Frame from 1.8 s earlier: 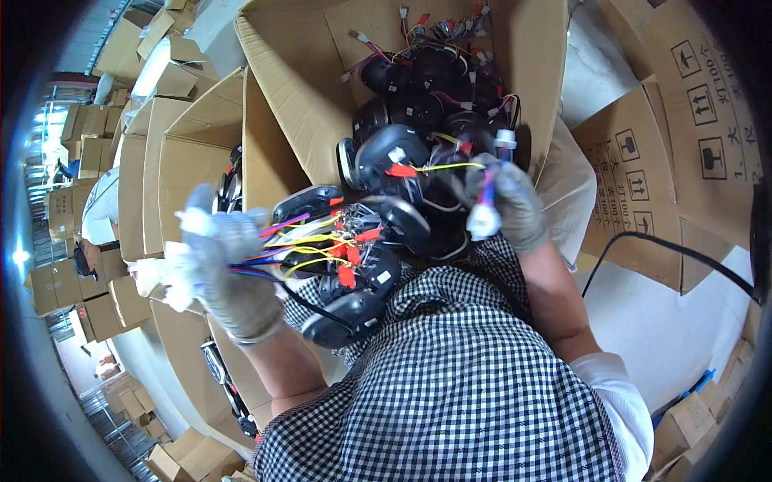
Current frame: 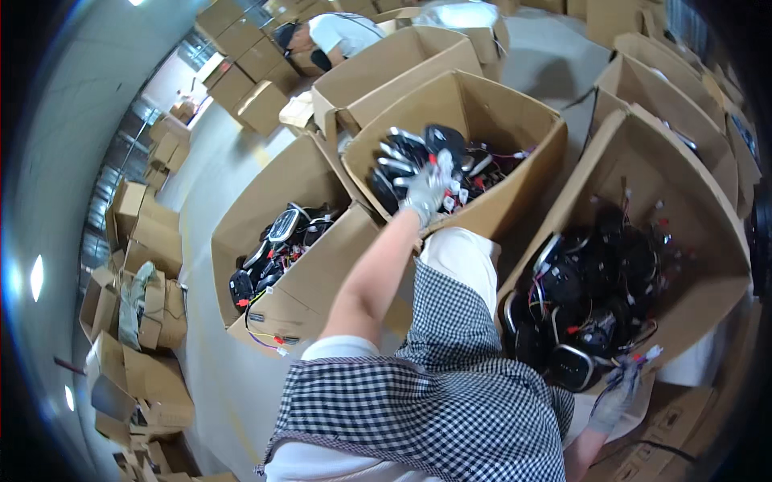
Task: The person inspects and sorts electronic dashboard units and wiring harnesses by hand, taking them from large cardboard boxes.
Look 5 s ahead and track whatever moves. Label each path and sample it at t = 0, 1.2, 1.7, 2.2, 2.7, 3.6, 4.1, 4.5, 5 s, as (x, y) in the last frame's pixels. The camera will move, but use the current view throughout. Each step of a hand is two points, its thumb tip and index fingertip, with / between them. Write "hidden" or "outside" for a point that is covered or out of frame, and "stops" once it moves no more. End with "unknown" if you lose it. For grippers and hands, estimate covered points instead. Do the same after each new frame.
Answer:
bunch of black dashboard units with wires: (416, 166) (449, 180) stops
white test connector with cable: (651, 353) (561, 340) (530, 364) (527, 362) (528, 361) (576, 331) (547, 355) (561, 298) (561, 318)
silver-rimmed black dashboard unit: hidden (590, 321) (579, 324) (566, 325) (567, 326) (557, 324) (559, 384) (553, 346) (554, 352)
left hand: (431, 165)/(436, 157) (535, 341)/(539, 333) (524, 357)/(518, 360) (525, 355)/(511, 356) (529, 354)/(512, 357) (523, 309)/(525, 309) (526, 282)/(541, 291) (526, 286)/(524, 289) (541, 317)/(545, 309)
right hand: (636, 361)/(630, 352) (562, 351)/(552, 354) (530, 365)/(526, 366) (526, 357)/(517, 368) (527, 358)/(517, 365) (577, 333)/(570, 342) (554, 360)/(549, 367) (563, 304)/(559, 308) (567, 323)/(555, 337)

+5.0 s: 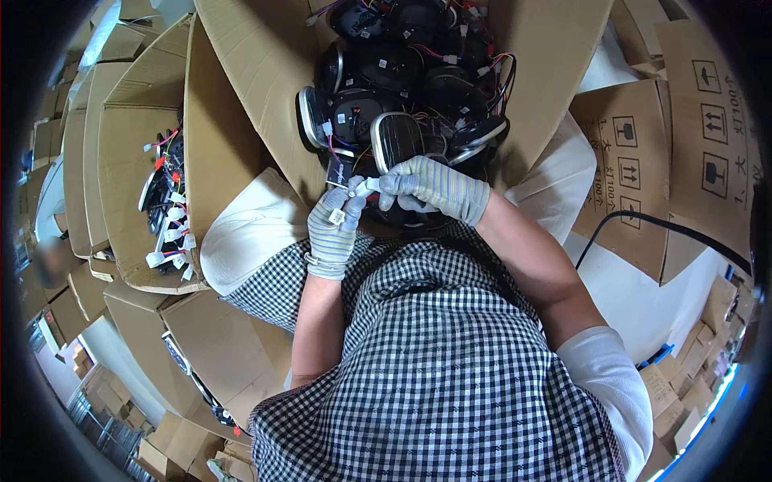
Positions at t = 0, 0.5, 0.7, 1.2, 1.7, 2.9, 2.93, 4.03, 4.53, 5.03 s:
white test connector with cable: (372, 184) (392, 207) (399, 219) (391, 225) (384, 233) (361, 215) (361, 214) (377, 188) (388, 220) (388, 218)
silver-rimmed black dashboard unit: (413, 207) (435, 179) (437, 181) (433, 183) (429, 186) (440, 179) (440, 181) hidden (444, 192) (444, 192)
silver-rimmed black dashboard unit: hidden hidden hidden hidden hidden (405, 136) (405, 136) (424, 137) (408, 151) (409, 151)
left hand: (358, 197)/(355, 182) (362, 216)/(354, 217) (372, 230)/(363, 220) (383, 234)/(375, 226) (387, 241)/(378, 231) (296, 187)/(316, 166) (295, 187)/(314, 167) (360, 195)/(357, 175) (381, 232)/(377, 226) (382, 232)/(375, 224)
right hand: (383, 183)/(388, 206) (402, 200)/(401, 227) (404, 212)/(406, 239) (393, 226)/(396, 247) (388, 240)/(386, 250) (371, 215)/(376, 210) (373, 215)/(379, 211) (388, 181)/(386, 208) (388, 214)/(393, 236) (387, 216)/(391, 236)

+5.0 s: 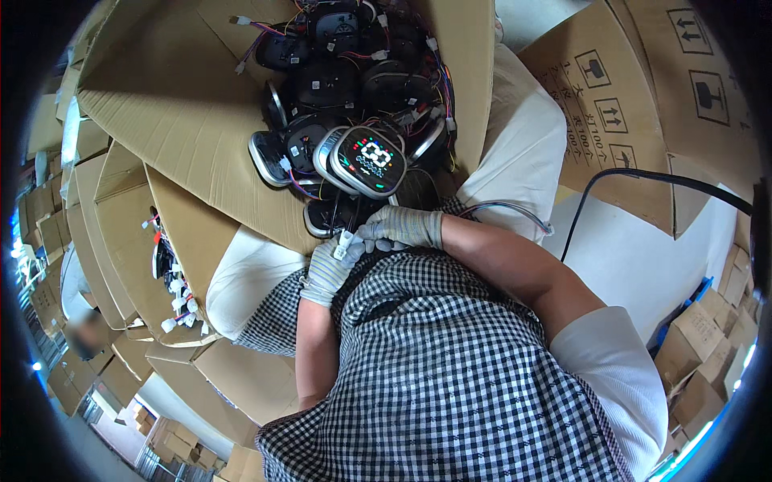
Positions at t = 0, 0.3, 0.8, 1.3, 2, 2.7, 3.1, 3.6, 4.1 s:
white test connector with cable: (362, 234) (404, 103) (356, 112) (358, 210) (328, 213) hidden hidden (390, 223) (377, 65)
silver-rimmed black dashboard unit: (416, 190) (417, 210) (411, 204) hidden hidden hidden hidden hidden hidden
silver-rimmed black dashboard unit: (369, 160) (373, 164) (373, 145) (369, 148) hidden hidden hidden hidden hidden
silver-rimmed black dashboard unit: (392, 87) (392, 87) (378, 97) (334, 166) (344, 164) (357, 163) (360, 159) (366, 171) (344, 149)
left hand: (363, 246)/(357, 239) (367, 249)/(363, 232) (328, 223)/(301, 207) (303, 216)/(303, 188) (344, 209)/(342, 192) (376, 205)/(377, 196) (385, 201)/(383, 193) (400, 235)/(402, 224) (332, 214)/(332, 193)
right hand: (359, 233)/(370, 249) (395, 110)/(395, 110) (359, 124)/(357, 125) (359, 230)/(364, 218) (339, 206)/(344, 220) (378, 201)/(384, 211) (390, 190)/(397, 195) (389, 219)/(408, 233) (373, 64)/(379, 81)

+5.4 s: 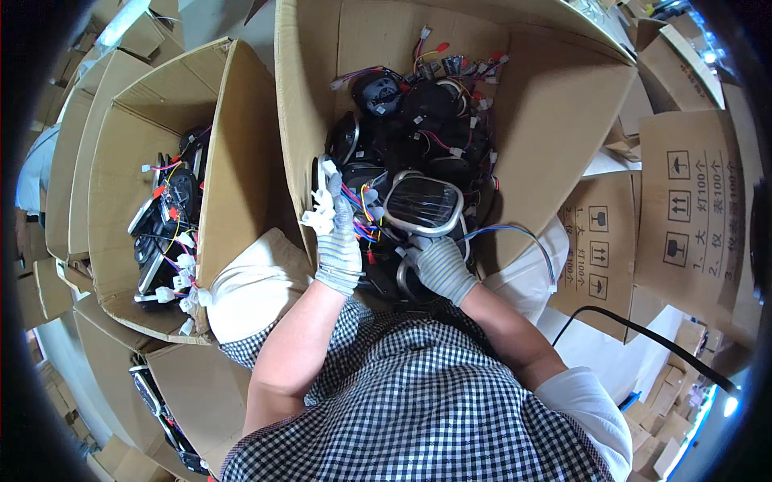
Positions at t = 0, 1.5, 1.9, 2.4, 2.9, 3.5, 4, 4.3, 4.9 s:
white test connector with cable: (410, 251) (412, 249) (398, 256) (399, 255) (469, 188) (466, 151) (400, 249) (405, 270) (423, 251)
bunch of silver-rimmed dashboard units: (421, 217) (442, 220) (449, 225) (446, 228) (432, 233) (438, 236) (437, 198) (452, 214) (444, 204)
left hand: (339, 194)/(338, 171) (388, 250)/(402, 235) (392, 262)/(396, 252) (389, 261)/(387, 248) (383, 262)/(386, 252) (363, 229)/(358, 219) (375, 242)/(383, 216) (395, 253)/(412, 247) (393, 255)/(393, 249)
right hand: (407, 256)/(414, 252) (420, 250)/(404, 265) (403, 258)/(392, 272) (397, 250)/(392, 271) (468, 201)/(459, 199) (469, 157)/(457, 162) (417, 262)/(415, 255) (413, 282)/(398, 283) (442, 262)/(441, 260)

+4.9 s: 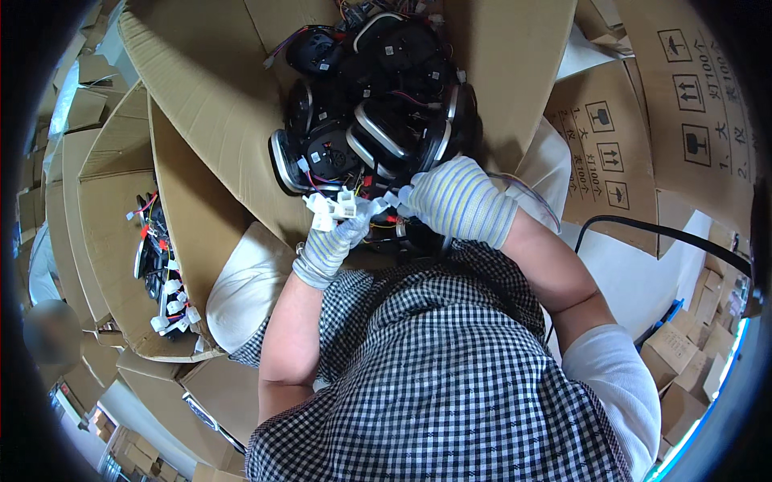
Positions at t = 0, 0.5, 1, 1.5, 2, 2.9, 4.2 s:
white test connector with cable: (393, 200) (391, 232) (398, 246) (400, 248) (440, 79) (385, 183) (420, 184)
bunch of silver-rimmed dashboard units: (404, 142) (390, 151) (389, 154) (390, 154) (399, 158) (386, 149) (377, 160)
left hand: (362, 213)/(367, 205) (373, 227)/(372, 224) (372, 245)/(374, 238) (368, 253)/(371, 242) (383, 238)/(382, 217) (347, 193)/(349, 166) (377, 225)/(381, 203)
right hand: (418, 206)/(418, 203) (423, 231)/(418, 231) (410, 241)/(413, 238) (409, 242)/(409, 240) (443, 72)/(437, 74) (379, 198)/(383, 188) (437, 173)/(428, 195)

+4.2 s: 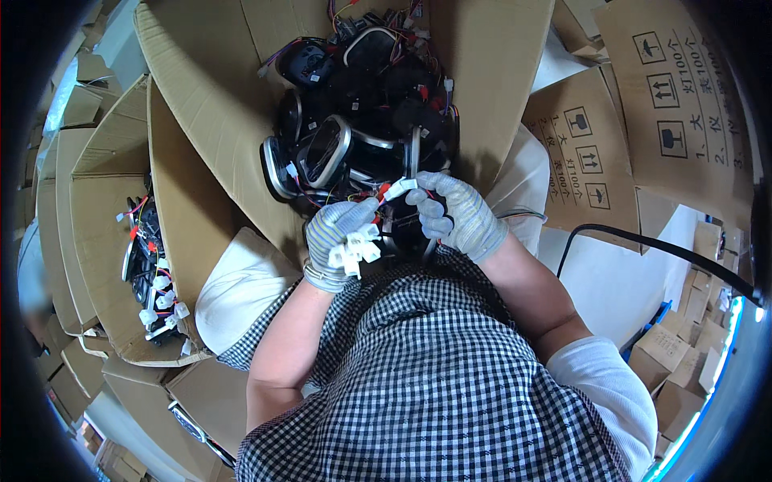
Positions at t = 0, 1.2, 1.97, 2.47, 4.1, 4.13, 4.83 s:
white test connector with cable: (409, 184) (403, 210) (475, 160) (429, 170) (369, 224) (369, 225) (380, 222)
bunch of silver-rimmed dashboard units: (368, 163) (345, 165) (120, 238) (139, 243) (148, 243) stops
left hand: (367, 225)/(371, 203) (380, 222)/(387, 208) unknown
right hand: (425, 175)/(417, 195) (431, 203)/(414, 211) (489, 165)/(465, 163) (434, 178)/(426, 188) (381, 224)/(379, 238) (379, 227)/(378, 240) (399, 224)/(396, 221)

